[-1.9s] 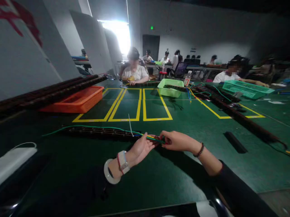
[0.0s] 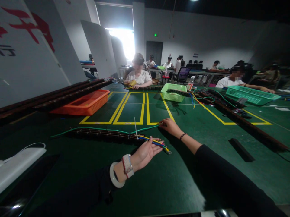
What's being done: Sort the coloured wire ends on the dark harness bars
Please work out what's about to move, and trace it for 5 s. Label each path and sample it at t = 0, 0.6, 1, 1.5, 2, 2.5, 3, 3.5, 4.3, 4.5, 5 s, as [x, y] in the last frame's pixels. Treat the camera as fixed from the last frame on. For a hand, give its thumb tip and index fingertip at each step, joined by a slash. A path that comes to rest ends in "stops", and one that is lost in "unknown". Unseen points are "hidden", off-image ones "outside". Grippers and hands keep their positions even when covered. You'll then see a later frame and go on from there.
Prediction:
right hand: [160, 126]/[160, 123] [162, 138]/[165, 137] [161, 144]/[163, 144] [161, 140]/[160, 141] [161, 138]/[160, 139] [165, 140]/[165, 138] [170, 144]/[164, 140] [168, 143]/[163, 141] [165, 146]/[157, 143] [165, 142]/[159, 140] [165, 145]/[162, 149]

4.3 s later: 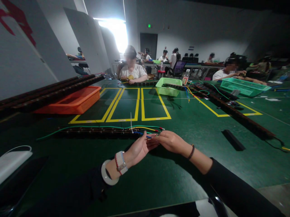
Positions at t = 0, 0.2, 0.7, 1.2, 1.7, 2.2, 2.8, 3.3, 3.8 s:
dark harness bar with green wire and white tie: [103, 131] [103, 131] [104, 132] [105, 131] [103, 131] [124, 116] [178, 84] [169, 87] [167, 86]
left hand: [148, 133]/[156, 135] [151, 134]/[158, 142] [153, 137]/[158, 146] [157, 143]/[159, 157] [161, 148]/[158, 162] [161, 148]/[158, 161] [160, 148]/[158, 161] [162, 146]/[158, 161] [162, 146]/[159, 160]
right hand: [159, 141]/[151, 138] [160, 137]/[153, 136] [160, 140]/[157, 144] [152, 135]/[148, 130] [132, 138]/[136, 129] [151, 117]/[152, 109] [191, 81]/[199, 73] [175, 92]/[180, 86] [170, 90]/[174, 87]

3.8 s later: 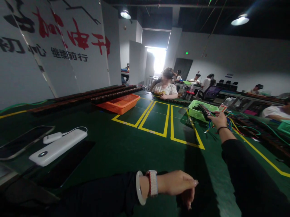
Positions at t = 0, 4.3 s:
dark harness bar with green wire and white tie: [204, 111] [223, 115]
right hand: [208, 116]/[214, 114] [196, 171]/[193, 157]

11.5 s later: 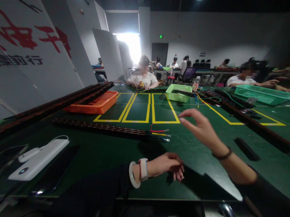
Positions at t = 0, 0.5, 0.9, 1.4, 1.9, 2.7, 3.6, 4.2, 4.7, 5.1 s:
left hand: [185, 160]/[183, 168] [164, 135]/[172, 141] [162, 134]/[165, 136] [163, 135]/[163, 137] [162, 134]/[164, 137] [159, 133]/[167, 138] [160, 134]/[166, 137] [161, 134]/[166, 138] [161, 134]/[166, 138] [160, 134]/[165, 135]
right hand: [177, 127]/[175, 122] [162, 139]/[163, 136] [163, 137]/[162, 138] [165, 142]/[161, 140] [167, 139]/[165, 140] [164, 133]/[166, 135] [167, 137]/[172, 140] [166, 133]/[169, 133] [167, 148]/[164, 148] [167, 139]/[169, 141]

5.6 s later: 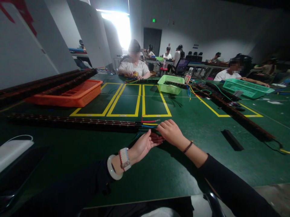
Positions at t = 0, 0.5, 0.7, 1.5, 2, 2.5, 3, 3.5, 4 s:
left hand: [152, 130]/[158, 135] [154, 133]/[158, 139] [155, 133]/[158, 139] [153, 132]/[155, 130] [151, 129]/[152, 132] [151, 129]/[153, 131] [151, 129]/[157, 130] stops
right hand: [159, 130]/[159, 131] [157, 132]/[156, 130] [160, 128]/[159, 125] [153, 131]/[153, 127] [154, 134]/[153, 134] [157, 136]/[155, 134] [157, 129]/[157, 129] [156, 125]/[159, 128] [157, 137]/[163, 137]

